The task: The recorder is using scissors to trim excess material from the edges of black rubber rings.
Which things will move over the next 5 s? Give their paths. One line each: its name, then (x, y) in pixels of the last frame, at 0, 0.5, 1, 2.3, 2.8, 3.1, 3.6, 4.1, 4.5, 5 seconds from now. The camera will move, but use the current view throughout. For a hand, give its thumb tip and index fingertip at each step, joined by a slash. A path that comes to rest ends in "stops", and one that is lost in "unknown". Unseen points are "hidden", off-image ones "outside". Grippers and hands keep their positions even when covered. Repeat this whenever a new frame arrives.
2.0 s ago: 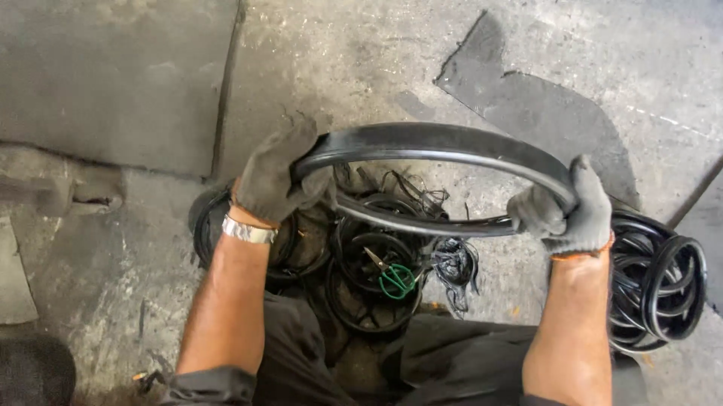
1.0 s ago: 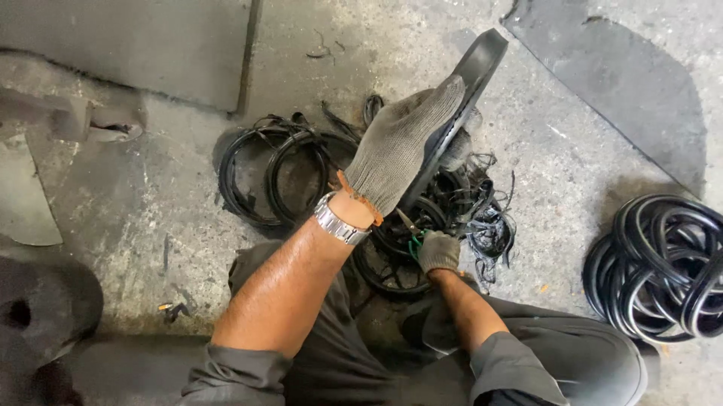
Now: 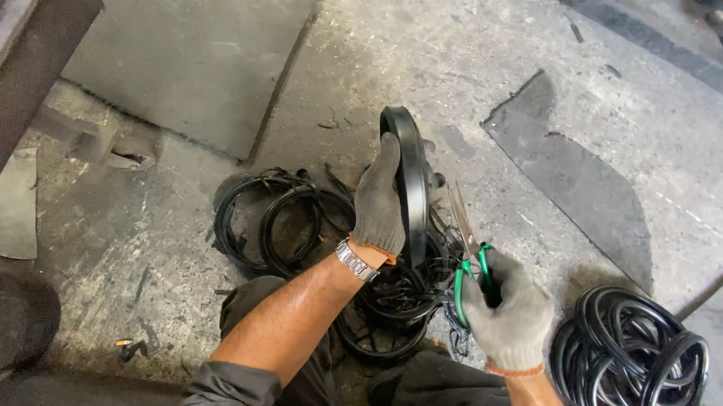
black rubber ring: (412, 183) (397, 186) (397, 188) (412, 190) (406, 178) (435, 193) (419, 198) (401, 174) (408, 183) (416, 179)
green-handled scissors: (471, 250) (445, 261) (443, 257) (466, 259) (463, 261) (488, 251) (488, 258) (461, 261) (452, 261) (467, 258)
left hand: (388, 138)/(425, 146) (367, 130)/(406, 136) (364, 132)/(393, 134) (393, 144)/(405, 143) (390, 153)/(399, 151) (441, 185)/(447, 160) (406, 144)/(429, 151) (376, 118)/(398, 129) (384, 126)/(414, 127) (400, 150)/(404, 135)
right hand: (469, 275)/(488, 256) (431, 293)/(451, 273) (429, 290)/(454, 270) (435, 288)/(464, 270) (429, 286)/(456, 271) (444, 278)/(466, 272) (460, 278)/(480, 270) (436, 286)/(458, 271) (430, 284)/(462, 269) (439, 283)/(467, 271)

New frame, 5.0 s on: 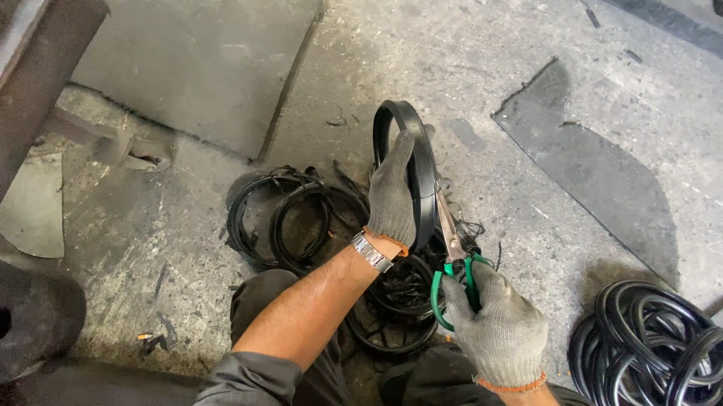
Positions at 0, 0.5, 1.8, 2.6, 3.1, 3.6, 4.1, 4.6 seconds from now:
black rubber ring: (420, 175) (447, 188) (404, 164) (410, 176) (435, 193) (455, 227) (446, 220) (421, 181)
green-handled scissors: (455, 253) (477, 250) (444, 252) (444, 255) (465, 253) (489, 253) (503, 245) (460, 254)
left hand: (402, 146)/(407, 131) (433, 161)/(445, 157) (385, 116)/(412, 122) (391, 136)/(410, 145) (428, 186)/(430, 170) (441, 208)/(449, 201) (440, 181)/(456, 194) (406, 131)/(429, 142)
right hand: (447, 281)/(475, 268) (470, 279)/(495, 267) (438, 277)/(465, 263) (436, 281)/(464, 271) (457, 280)/(483, 273) (481, 277)/(506, 280) (498, 268)/(521, 261) (454, 284)/(481, 267)

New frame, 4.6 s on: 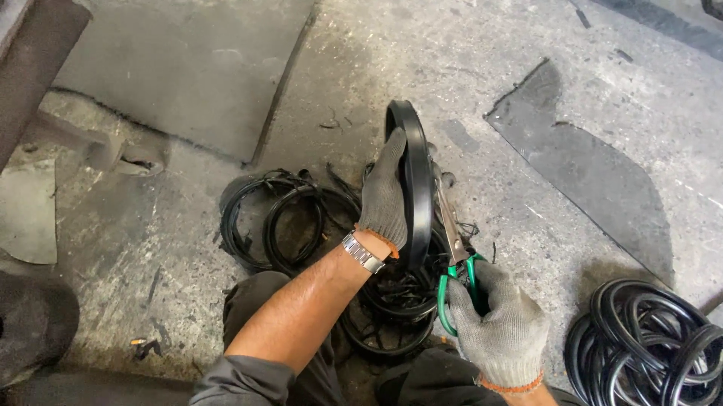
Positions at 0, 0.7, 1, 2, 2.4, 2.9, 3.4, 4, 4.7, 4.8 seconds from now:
black rubber ring: (417, 183) (399, 172) (402, 170) (455, 209) (442, 226) (412, 179) (394, 169) (408, 178) (401, 172) (404, 174)
green-handled scissors: (458, 254) (441, 262) (443, 261) (485, 250) (505, 247) (454, 255) (438, 261) (453, 260) (443, 256) (446, 257)
left hand: (401, 133)/(424, 145) (369, 124)/(397, 127) (378, 133)/(403, 139) (453, 195)/(454, 188) (440, 189)/(450, 187) (395, 136)/(420, 140) (366, 119)/(402, 125) (383, 128)/(416, 133) (374, 126)/(402, 129) (377, 128)/(405, 132)
right hand: (452, 284)/(478, 266) (437, 293)/(458, 276) (439, 292)/(462, 273) (481, 273)/(503, 267) (503, 271)/(523, 264) (449, 288)/(474, 271) (434, 292)/(456, 274) (449, 289)/(472, 272) (439, 288)/(463, 270) (442, 288)/(467, 270)

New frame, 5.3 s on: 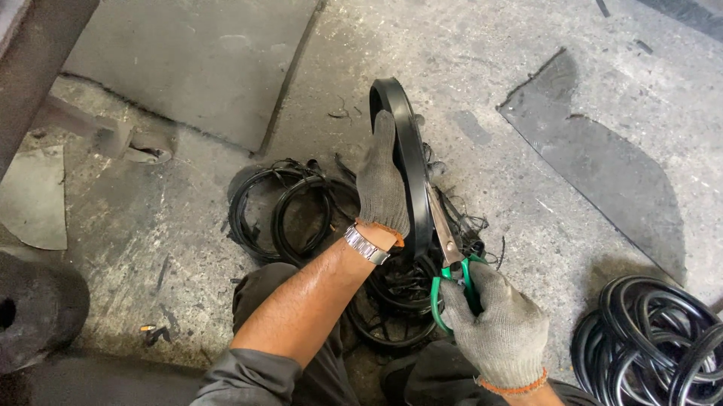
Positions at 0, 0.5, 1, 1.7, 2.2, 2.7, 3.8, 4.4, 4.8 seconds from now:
black rubber ring: (411, 167) (428, 174) (444, 192) (470, 246) (444, 199) (403, 161) (461, 208) (427, 171) (410, 169)
green-handled scissors: (452, 255) (462, 251) (472, 245) (527, 231) (501, 235) (446, 252) (503, 234) (463, 252) (450, 253)
left hand: (386, 117)/(416, 120) (411, 141)/(412, 134) (437, 170)/(443, 164) (472, 214)/(484, 216) (439, 149)/(464, 161) (377, 102)/(408, 110) (457, 177)/(472, 174) (411, 119)/(440, 141) (382, 109)/(408, 109)
right hand: (446, 285)/(472, 269) (452, 282)/(479, 269) (465, 275)/(489, 267) (522, 246)/(540, 251) (498, 258)/(517, 252) (442, 281)/(463, 263) (498, 260)/(519, 254) (457, 286)/(482, 266) (444, 286)/(467, 267)

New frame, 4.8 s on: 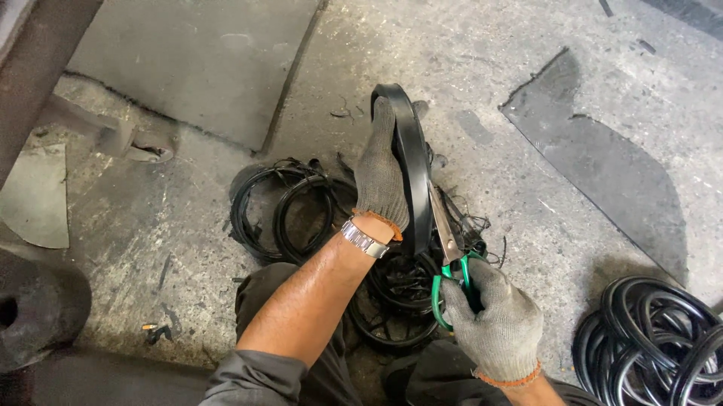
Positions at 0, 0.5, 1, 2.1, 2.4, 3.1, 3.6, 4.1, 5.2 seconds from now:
black rubber ring: (412, 167) (429, 171) (449, 181) (411, 167) (418, 167) (461, 204) (444, 196) (416, 171) (457, 207)
green-handled scissors: (452, 251) (461, 246) (477, 244) (445, 249) (452, 246) (491, 234) (483, 237) (456, 247) (493, 240)
left hand: (385, 107)/(411, 107) (421, 146)/(418, 119) (447, 153)/(454, 149) (389, 112)/(422, 118) (398, 130)/(407, 128) (461, 188)/(469, 196) (429, 150)/(446, 161) (395, 121)/(412, 124) (439, 198)/(454, 199)
right hand: (446, 284)/(469, 265) (454, 278)/(481, 263) (471, 273)/(494, 264) (438, 278)/(462, 261) (444, 275)/(469, 261) (490, 256)/(503, 258) (479, 267)/(500, 253) (450, 280)/(473, 262) (488, 263)/(508, 260)

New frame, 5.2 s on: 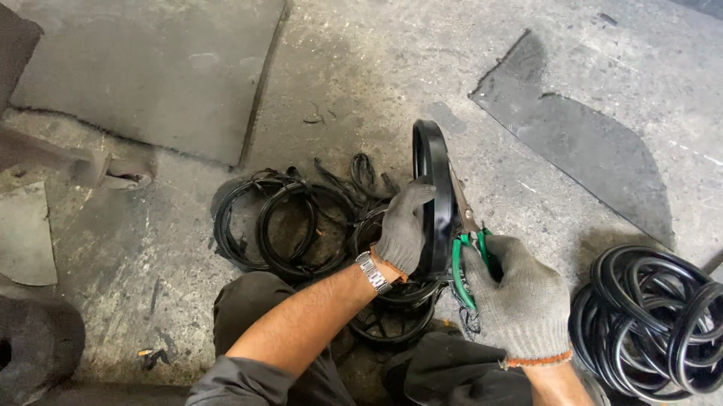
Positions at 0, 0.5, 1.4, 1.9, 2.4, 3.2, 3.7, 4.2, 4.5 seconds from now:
black rubber ring: (437, 197) (426, 193) (378, 160) (404, 166) (420, 174) (414, 175) (391, 155) (392, 165) (387, 157)
green-handled scissors: (469, 227) (482, 224) (427, 238) (438, 233) (450, 230) (460, 229) (435, 231) (432, 236) (430, 235)
left hand: (418, 191)/(434, 189) (411, 173)/(421, 168) (349, 119)/(377, 119) (385, 148)/(392, 132) (407, 170)/(425, 166) (406, 149)/(425, 153) (366, 127)/(380, 121) (367, 125)/(372, 116) (366, 125)/(380, 113)
right hand: (465, 251)/(487, 245) (477, 250)/(503, 242) (425, 271)/(448, 253) (433, 266)/(459, 249) (445, 257)/(470, 250) (459, 253)/(479, 245) (433, 264)/(454, 246) (428, 267)/(452, 250) (427, 267)/(451, 250)

